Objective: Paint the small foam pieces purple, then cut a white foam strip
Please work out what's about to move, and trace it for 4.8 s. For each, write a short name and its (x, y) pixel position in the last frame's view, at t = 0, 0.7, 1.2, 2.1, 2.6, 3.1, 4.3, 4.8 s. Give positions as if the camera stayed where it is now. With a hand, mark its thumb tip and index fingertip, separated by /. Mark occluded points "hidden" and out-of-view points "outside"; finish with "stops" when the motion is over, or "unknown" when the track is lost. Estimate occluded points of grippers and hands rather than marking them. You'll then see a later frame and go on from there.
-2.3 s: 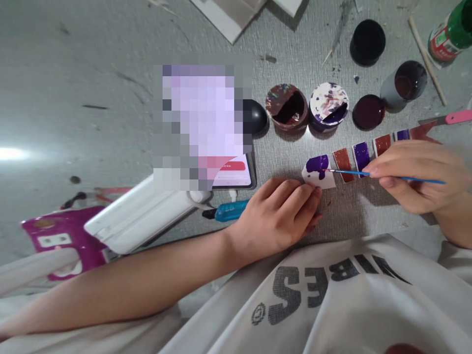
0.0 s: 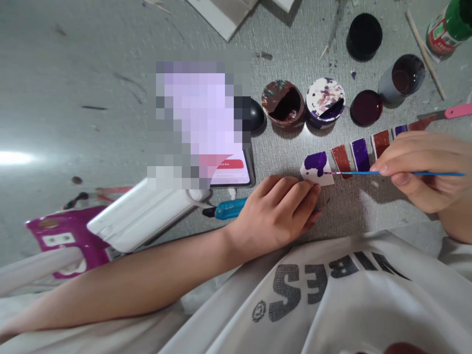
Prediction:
thin blue paintbrush: (394, 173) (389, 163) (395, 161) (387, 159) (399, 157) hidden (416, 65) (467, 72)
left hand: (317, 207)/(318, 193) (318, 206)/(317, 193) (316, 207)/(319, 194) (318, 207)/(317, 193) (319, 206)/(318, 190) (317, 204)/(318, 190) (315, 199)/(311, 184) (315, 197)/(309, 182)
right hand: (388, 177)/(383, 186) (384, 163)/(371, 172) (386, 163)/(383, 166) (379, 162)/(376, 161) (396, 156)/(393, 155) unknown

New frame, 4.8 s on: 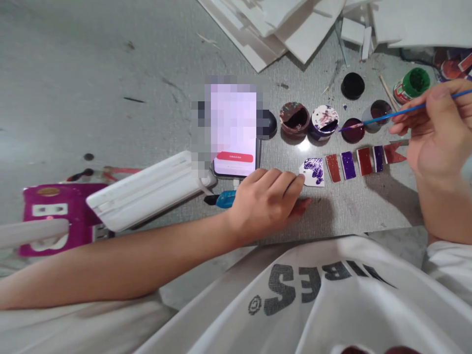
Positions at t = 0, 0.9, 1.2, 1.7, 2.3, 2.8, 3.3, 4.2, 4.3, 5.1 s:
thin blue paintbrush: (404, 111) (359, 168) (355, 168) (360, 168) (367, 174) (369, 175) (366, 175) (367, 174) (369, 171) (365, 177)
right hand: (424, 88)/(412, 107) (357, 165)/(354, 167) (354, 162)/(351, 166) (357, 165)/(353, 166) (361, 177)/(358, 177) (362, 178)/(356, 177) (360, 177)/(354, 178) (363, 176)/(358, 180) (363, 172)/(357, 176) (359, 180)/(354, 182)

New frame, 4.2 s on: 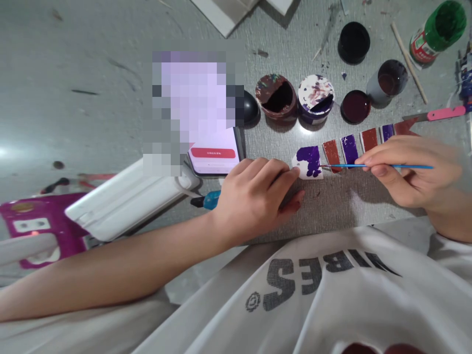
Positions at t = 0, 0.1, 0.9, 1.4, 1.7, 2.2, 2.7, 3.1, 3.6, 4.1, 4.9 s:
thin blue paintbrush: (374, 166) (376, 162) (372, 170) (375, 167) (372, 175) (376, 168) (381, 161) (378, 161) (383, 152) (383, 153) (373, 168)
right hand: (368, 169)/(362, 175) (369, 162)/(361, 169) (363, 174)/(357, 177) (365, 175)/(362, 177) (364, 179)/(361, 183) (366, 175)/(366, 180) (372, 164)/(371, 166) (368, 164)/(368, 166) (375, 153)/(371, 155) (377, 152)/(370, 157) (360, 175)/(358, 179)

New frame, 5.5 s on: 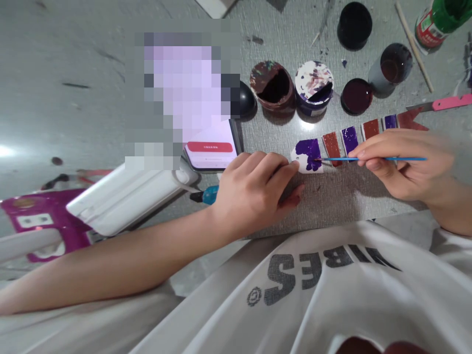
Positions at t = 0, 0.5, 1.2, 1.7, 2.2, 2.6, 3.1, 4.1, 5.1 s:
thin blue paintbrush: (369, 159) (376, 160) (377, 155) (376, 159) (382, 153) (381, 155) (380, 157) (377, 153) (380, 154)
right hand: (359, 168)/(356, 170) (363, 165)/(362, 169) (367, 161)/(362, 163) (362, 165)/(366, 164) (368, 158)/(370, 157) (368, 158)/(370, 160) (365, 161)/(368, 161) (362, 156)/(359, 157) (372, 154)/(367, 155)

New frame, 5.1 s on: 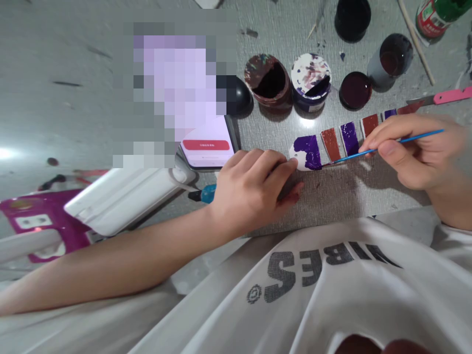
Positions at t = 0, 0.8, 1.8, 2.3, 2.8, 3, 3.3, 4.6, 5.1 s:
thin blue paintbrush: (380, 149) (377, 149) (381, 140) (377, 147) (371, 145) (373, 146) (376, 133) (370, 141) (369, 135)
right hand: (371, 149)/(367, 151) (365, 153)/(361, 152) (373, 142)/(365, 144) (368, 147)/(364, 147) (366, 146)/(361, 147) (366, 149)/(361, 149) (372, 134)/(365, 137) (365, 142)/(361, 143) (366, 137)/(361, 138)

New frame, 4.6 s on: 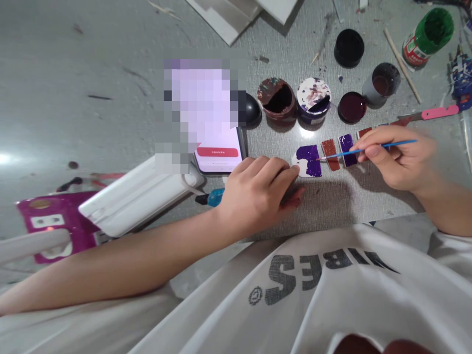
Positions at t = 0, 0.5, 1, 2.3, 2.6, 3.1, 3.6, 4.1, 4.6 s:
thin blue paintbrush: (364, 150) (363, 145) (362, 141) (356, 148) (357, 144) (354, 143) (351, 141) (349, 148) (352, 148)
right hand: (360, 151)/(356, 152) (360, 147)/(356, 148) (358, 145)/(353, 145) (355, 150)/(348, 151) (356, 147)/(349, 148) (353, 145)/(347, 144) (351, 143)/(344, 143) (347, 145)/(344, 147) (348, 147)/(344, 147)

